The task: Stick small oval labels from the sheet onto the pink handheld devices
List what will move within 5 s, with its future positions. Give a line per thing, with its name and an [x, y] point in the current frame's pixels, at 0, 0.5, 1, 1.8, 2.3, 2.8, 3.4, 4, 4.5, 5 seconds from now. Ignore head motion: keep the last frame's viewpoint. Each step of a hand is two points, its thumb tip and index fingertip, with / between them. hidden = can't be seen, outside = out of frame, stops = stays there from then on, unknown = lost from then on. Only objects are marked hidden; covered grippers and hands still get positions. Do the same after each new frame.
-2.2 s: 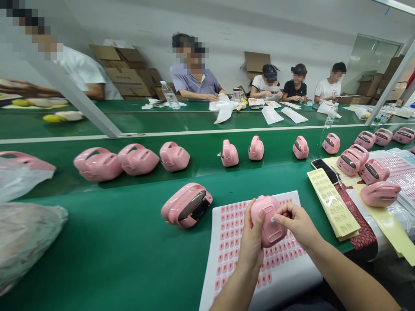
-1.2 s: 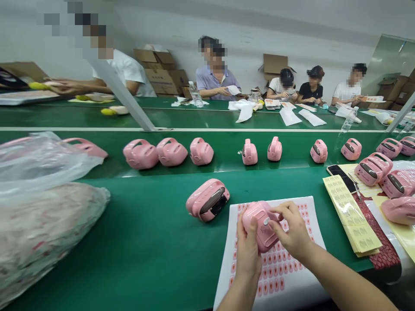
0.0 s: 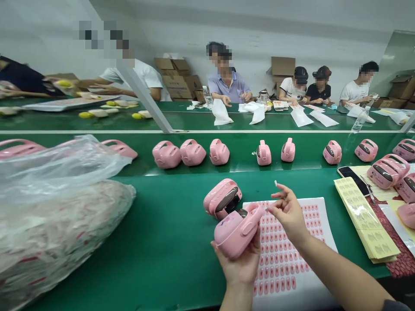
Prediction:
pink handheld device: [239, 232] [258, 227] [256, 226] [238, 244] [275, 243] [278, 240] [282, 243] [289, 242] [295, 232] [298, 233]
left hand: [217, 235]/[233, 215] [238, 229]/[255, 212] [240, 228]/[259, 210] [217, 252]/[223, 232] [280, 269]/[264, 223] [282, 264]/[270, 222] [285, 268]/[278, 230] [294, 270]/[282, 219] [291, 243]/[292, 216] [290, 240]/[299, 222]
right hand: [268, 209]/[272, 187] [272, 219]/[282, 198] [277, 231]/[281, 216] [267, 205]/[262, 187] [276, 229]/[277, 188] [281, 228]/[286, 194] [295, 220]/[301, 196] [290, 209]/[292, 192] [302, 226]/[305, 199] [304, 229]/[306, 204]

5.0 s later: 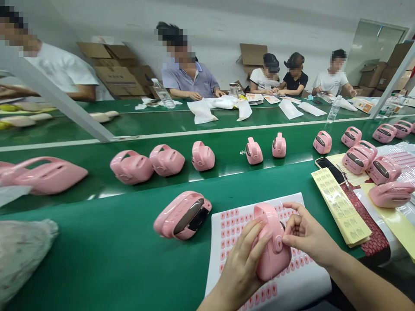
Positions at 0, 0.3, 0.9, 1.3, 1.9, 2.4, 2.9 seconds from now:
pink handheld device: [272, 244] [273, 246] [273, 245] [280, 260] [287, 242] [291, 245] [291, 246]
left hand: [266, 252]/[271, 234] [266, 252]/[270, 234] [266, 253]/[271, 234] [285, 300]/[268, 231] [275, 254]/[280, 250] [275, 258]/[282, 262] [275, 255]/[279, 252]
right hand: [277, 240]/[281, 208] [277, 242]/[281, 208] [276, 244]/[279, 211] [280, 222]/[276, 192] [295, 209]/[301, 183] [299, 213]/[308, 187] [299, 214]/[308, 187]

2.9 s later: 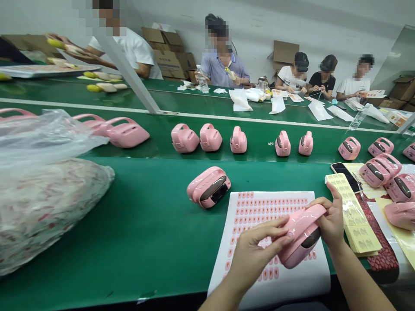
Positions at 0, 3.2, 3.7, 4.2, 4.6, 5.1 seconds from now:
pink handheld device: [301, 236] [338, 147] stops
pink handheld device: [305, 144] hidden [306, 214] [302, 214] [293, 215] [228, 244]
right hand: [312, 208]/[325, 186] [361, 225]/[364, 229] [322, 217]/[324, 222] [298, 215]/[302, 220] [308, 212]/[304, 213] [251, 198]/[241, 187]

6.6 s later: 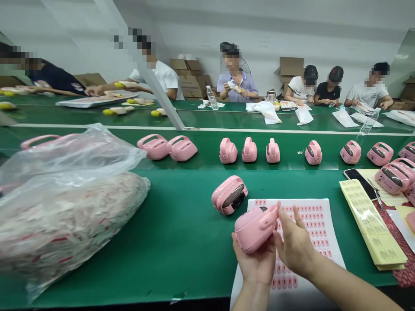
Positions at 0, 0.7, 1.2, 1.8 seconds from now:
pink handheld device: [255, 228] [232, 269] [254, 257] [277, 248]
left hand: [239, 230]/[255, 211] [217, 264]/[225, 247] [267, 285]/[247, 231] [272, 279]/[262, 229]
right hand: [278, 230]/[282, 210] [266, 205]/[260, 194] [265, 209]/[272, 187] [273, 234]/[272, 205]

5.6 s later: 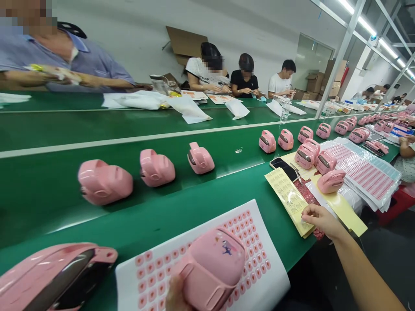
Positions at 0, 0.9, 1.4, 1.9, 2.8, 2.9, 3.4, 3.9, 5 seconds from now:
pink handheld device: hidden [228, 253] [228, 251] outside outside outside [137, 310] outside outside
right hand: [299, 216]/[304, 219] [231, 249]/[240, 246] [232, 245]/[237, 248] [191, 239]/[177, 229] [131, 303]/[171, 251] [141, 294]/[176, 249] [164, 284]/[169, 267] [143, 296]/[174, 232] outside/[131, 285]

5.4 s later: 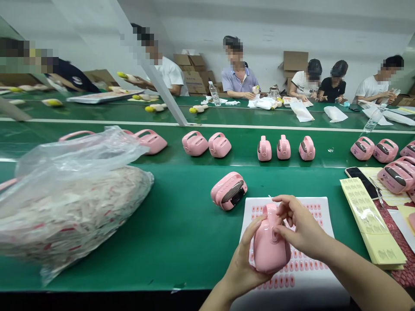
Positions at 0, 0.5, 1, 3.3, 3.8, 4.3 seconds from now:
pink handheld device: [271, 242] [270, 242] [281, 244] [345, 148] stops
pink handheld device: [307, 149] [307, 149] [307, 149] [298, 219] [297, 223] [297, 226]
left hand: [274, 269]/[253, 224] [271, 262]/[261, 223] [280, 266]/[268, 220] unknown
right hand: [277, 230]/[270, 204] [278, 233]/[272, 212] [294, 204]/[296, 191] [310, 218]/[314, 201] [388, 242]/[390, 245] [395, 248]/[400, 256]

